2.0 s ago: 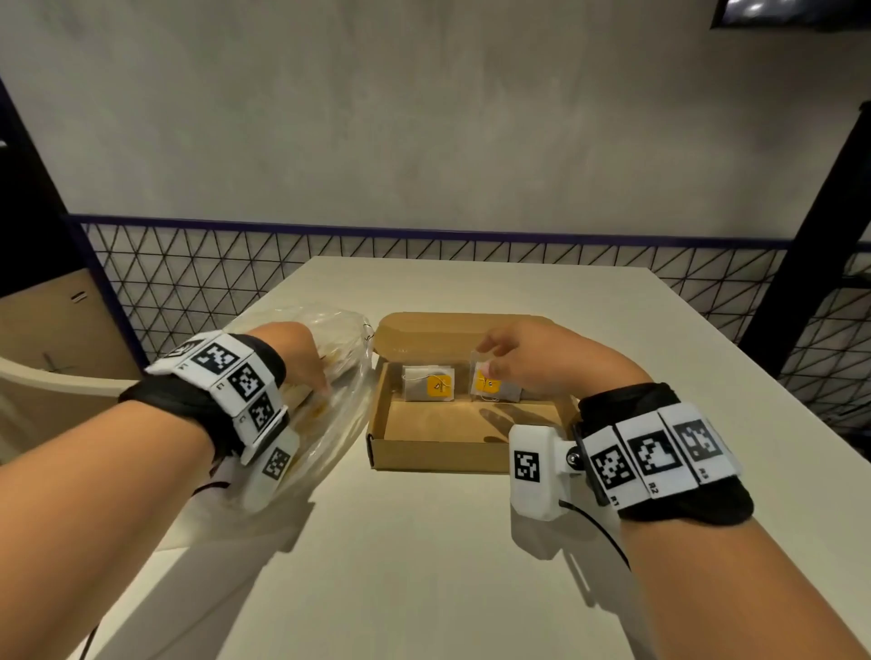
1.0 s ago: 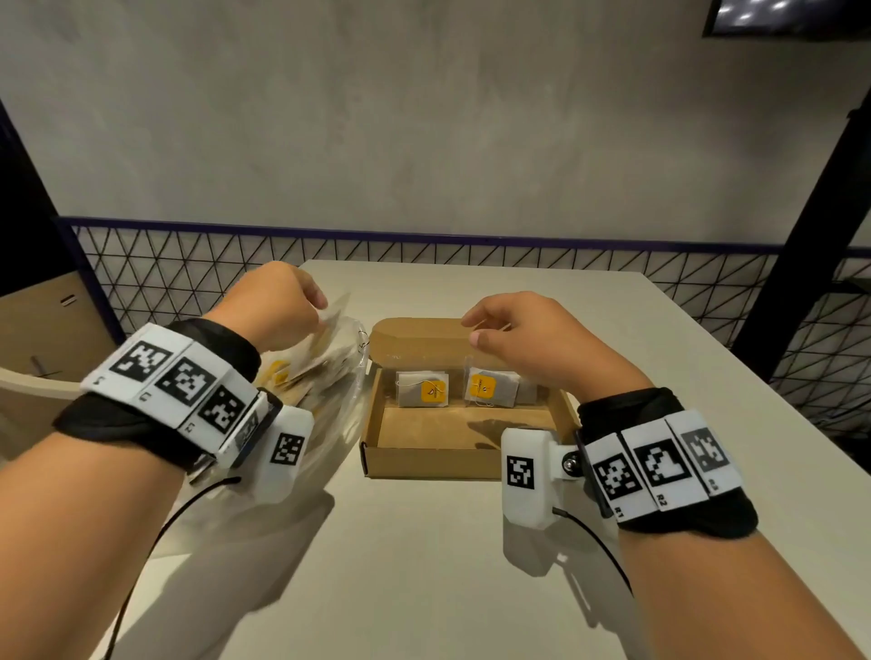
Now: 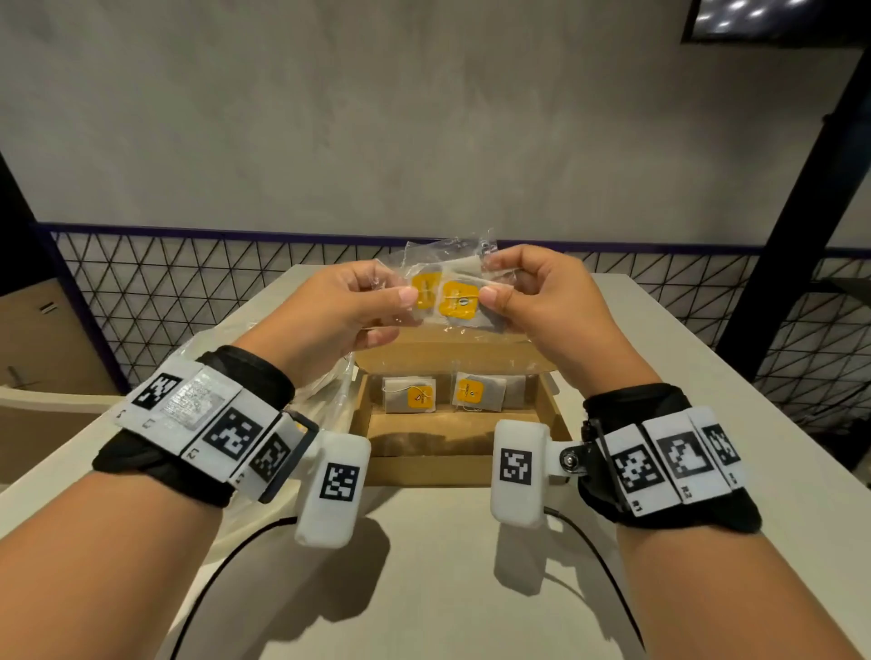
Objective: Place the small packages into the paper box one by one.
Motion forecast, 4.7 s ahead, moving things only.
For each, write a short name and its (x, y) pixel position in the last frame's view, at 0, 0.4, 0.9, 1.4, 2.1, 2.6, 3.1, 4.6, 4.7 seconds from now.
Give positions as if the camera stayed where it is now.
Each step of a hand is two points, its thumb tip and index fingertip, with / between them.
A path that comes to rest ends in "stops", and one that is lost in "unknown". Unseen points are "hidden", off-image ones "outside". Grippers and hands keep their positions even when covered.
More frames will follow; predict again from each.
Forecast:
wrapped tea bag with yellow tag: (427, 288) (421, 274) (414, 334) (415, 363) (413, 422) (421, 435) (430, 401) (414, 398) (414, 398)
wrapped tea bag with yellow tag: (468, 301) (490, 311) (504, 367) (503, 402) stops
left hand: (420, 293)/(418, 288) (395, 265)/(393, 246) (411, 328)/(414, 314) (407, 351)/(440, 348) (407, 357)/(428, 367) (425, 441)/(430, 424) (409, 412)/(421, 401) (323, 332)/(320, 340) (342, 320)/(335, 328)
right hand: (477, 286)/(478, 261) (506, 302)/(497, 298) (534, 342)/(517, 348) (529, 354)/(513, 367) (526, 382)/(528, 392) (519, 390)/(515, 384) (516, 393)/(511, 381) (495, 373)/(483, 348) (494, 369)/(480, 345)

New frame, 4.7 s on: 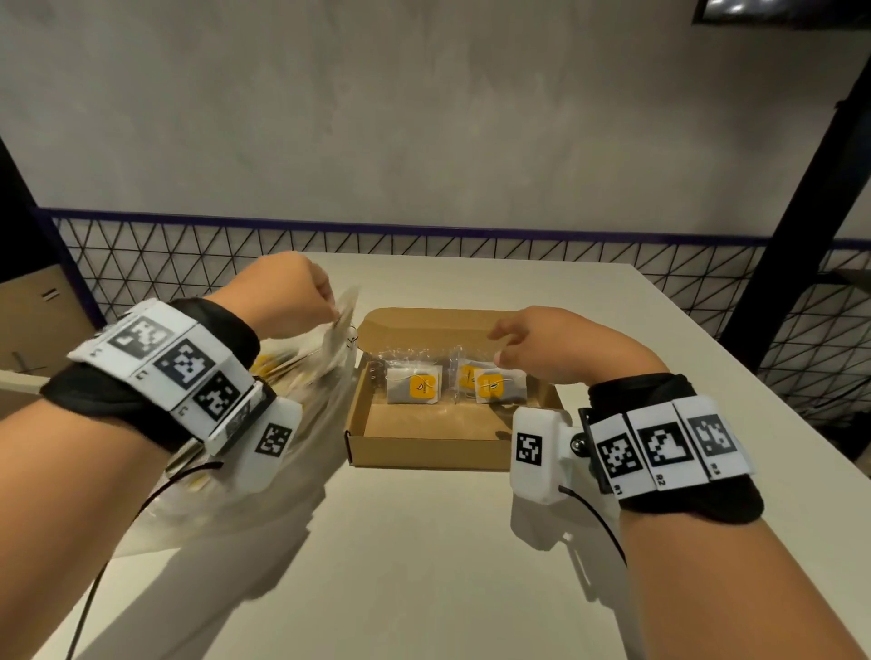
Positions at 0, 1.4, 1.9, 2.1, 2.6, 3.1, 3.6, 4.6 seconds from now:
wrapped tea bag with yellow tag: hidden (442, 315) (429, 330) (442, 327) (426, 313) (458, 300) (436, 347) (417, 385)
wrapped tea bag with yellow tag: hidden (502, 287) (496, 284) (505, 291) (509, 297) (500, 335) (490, 340) (486, 385)
left hand: (342, 305)/(335, 313) (466, 298)/(458, 319) (440, 313)/(460, 308) (431, 319)/(459, 288) (421, 309)/(422, 269) (446, 302)/(436, 290) (414, 332)/(422, 324) (399, 348)/(401, 344)
right hand: (495, 355)/(481, 331) (499, 295)/(490, 289) (520, 291)/(489, 287) (534, 298)/(506, 283) (537, 301)/(521, 277) (480, 304)/(481, 315) (517, 332)/(495, 327) (519, 376)/(497, 372)

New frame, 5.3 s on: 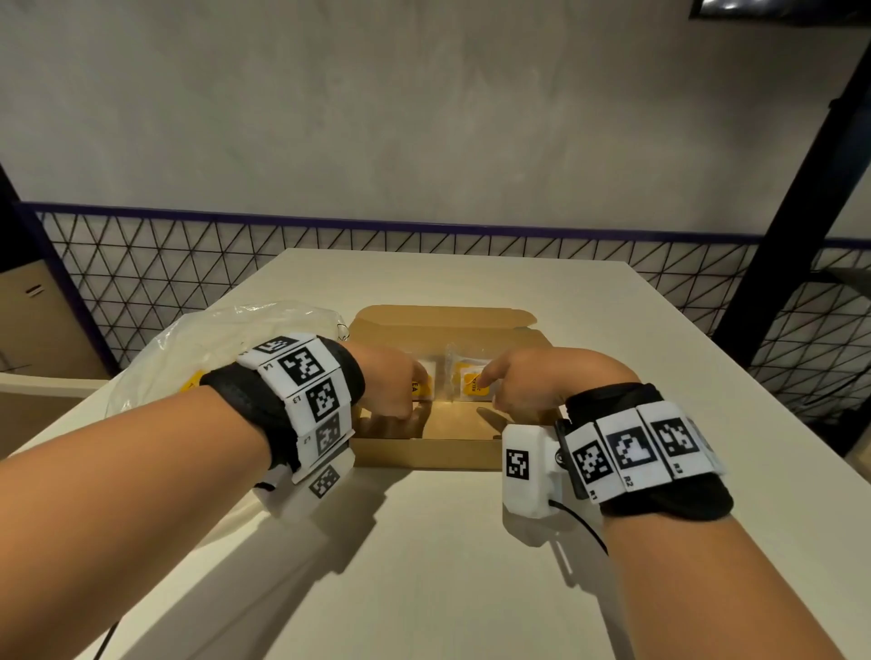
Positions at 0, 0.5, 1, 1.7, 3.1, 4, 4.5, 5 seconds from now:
wrapped tea bag with yellow tag: hidden hidden hidden hidden (452, 278) (413, 349) (423, 366) (431, 374)
wrapped tea bag with yellow tag: hidden hidden hidden hidden (478, 295) (482, 340) (484, 381) (485, 382)
left hand: (409, 408)/(432, 378) (294, 361)/(290, 353) (282, 348)/(275, 358) (263, 319)/(263, 332) (463, 288)/(463, 283) (396, 354)/(432, 322) (384, 373)/(416, 371) (405, 382)/(418, 360)
right hand: (502, 398)/(472, 383) (491, 374)/(465, 354) (494, 353)/(469, 334) (486, 353)/(467, 332) (487, 272)/(492, 262) (509, 311)/(489, 321) (516, 374)/(504, 379) (510, 381)/(514, 390)

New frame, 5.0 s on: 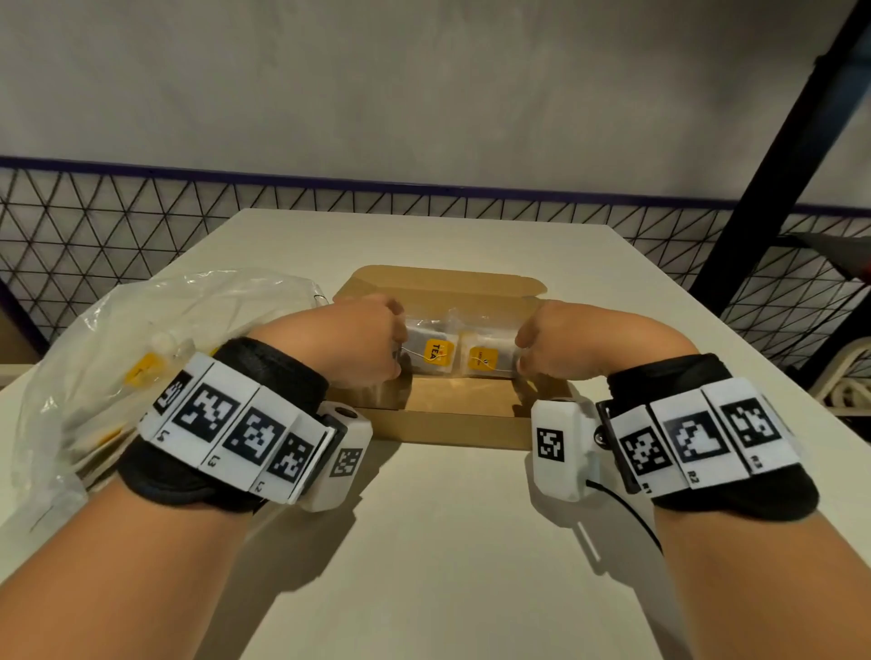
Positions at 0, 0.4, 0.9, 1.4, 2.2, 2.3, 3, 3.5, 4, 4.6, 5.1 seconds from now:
wrapped tea bag with yellow tag: (429, 350) (425, 359) (423, 374) (424, 388) (435, 385) (428, 380) (419, 347) (420, 352) (426, 357) (420, 350) (421, 350)
wrapped tea bag with yellow tag: (490, 357) (489, 365) (491, 367) (491, 370) (497, 377) (497, 375) (491, 359) (490, 359) stops
left hand: (401, 360)/(413, 334) (384, 359)/(384, 347) (397, 377)/(400, 373) (398, 388)/(406, 381) (411, 397)/(383, 378) (402, 393)/(378, 369) (384, 336)/(375, 329) (391, 323)/(390, 300) (391, 362)/(396, 370) (380, 358)/(371, 366) (386, 361)/(387, 369)
right hand: (520, 356)/(521, 365) (515, 362)/(530, 377) (514, 359)/(520, 369) (513, 363)/(522, 370) (517, 365)/(515, 378) (518, 363)/(518, 380) (515, 360)/(513, 356) (514, 359)/(510, 355) (509, 387)/(488, 376) (510, 390)/(483, 373) (505, 382)/(477, 349)

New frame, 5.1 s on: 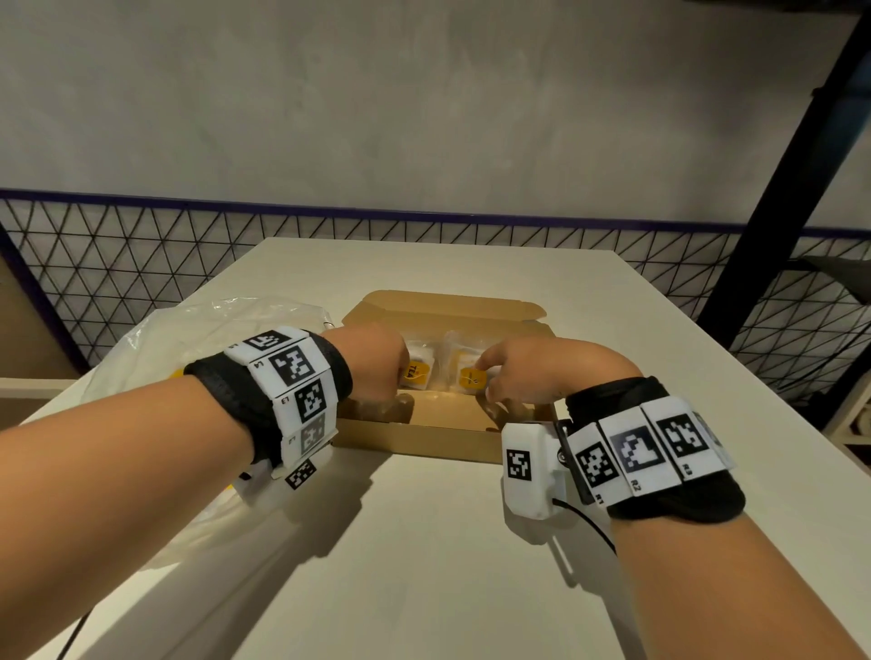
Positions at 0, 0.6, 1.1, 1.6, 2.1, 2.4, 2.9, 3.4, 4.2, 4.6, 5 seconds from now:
wrapped tea bag with yellow tag: hidden hidden hidden hidden (408, 298) (434, 305) (423, 253) (454, 297) (481, 298) (475, 313) (482, 311)
wrapped tea bag with yellow tag: hidden hidden hidden hidden hidden hidden hidden hidden hidden (395, 324) (433, 286)
left hand: (386, 379)/(388, 387) (368, 350)/(369, 353) (294, 388)/(269, 374) (287, 316)/(286, 332) (382, 283)/(393, 277) (414, 284)/(424, 284) (410, 269)/(411, 235) (380, 289)/(371, 303) (285, 331)/(297, 331) (372, 292)/(388, 285) (412, 295)/(417, 298)
right hand: (495, 399)/(471, 369) (500, 390)/(479, 360) (487, 374)/(468, 347) (484, 353)/(465, 324) (443, 289)/(448, 213) (457, 291)/(442, 291) (483, 275)/(441, 263) (474, 265)/(469, 274) (506, 274)/(481, 235) (481, 292)/(463, 288) (498, 291)/(465, 280)

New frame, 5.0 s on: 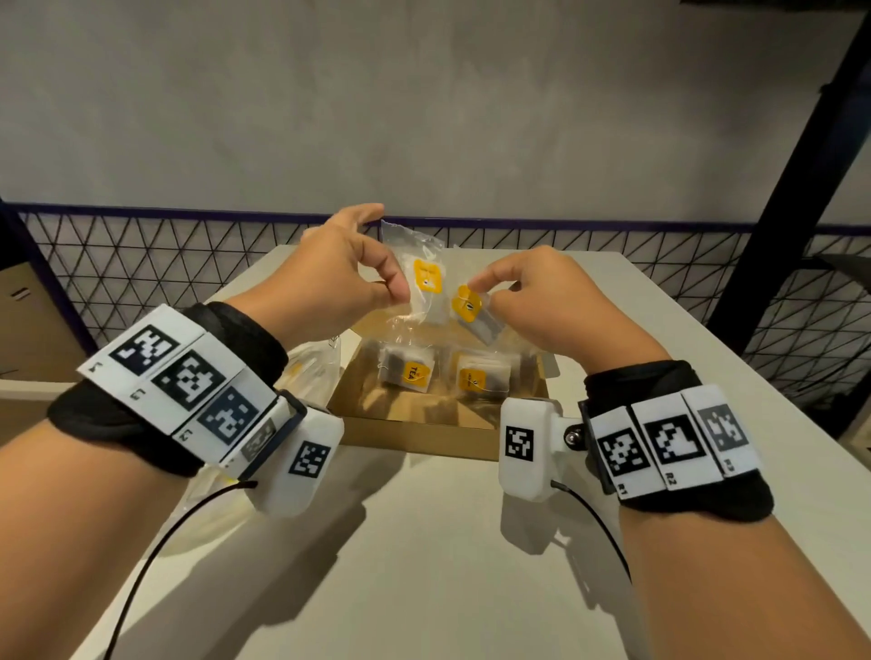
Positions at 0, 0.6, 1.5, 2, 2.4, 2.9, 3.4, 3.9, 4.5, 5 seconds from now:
wrapped tea bag with yellow tag: (476, 312) (482, 357) (482, 384) (479, 382) (491, 381) stops
wrapped tea bag with yellow tag: (425, 287) (404, 333) (407, 378) (418, 375) (423, 378) (413, 380) stops
wrapped tea bag with yellow tag: hidden hidden hidden hidden hidden hidden hidden hidden (438, 376) (442, 285)
left hand: (407, 297)/(410, 299) (384, 316)/(402, 279) (414, 335)/(427, 331) (406, 406)/(421, 389) (411, 404)/(426, 380) (312, 380)/(303, 355) (312, 361)/(309, 364) (315, 365)/(342, 360) (440, 343)/(449, 301) (429, 220)/(437, 248)
right hand: (491, 292)/(460, 281) (508, 338)/(481, 341) (511, 371)/(504, 387) (499, 395)/(487, 394) (513, 391)/(501, 392) (509, 373)/(489, 372) (507, 372)/(481, 357) (503, 369)/(477, 355) (436, 351)/(419, 305) (467, 270)/(454, 270)

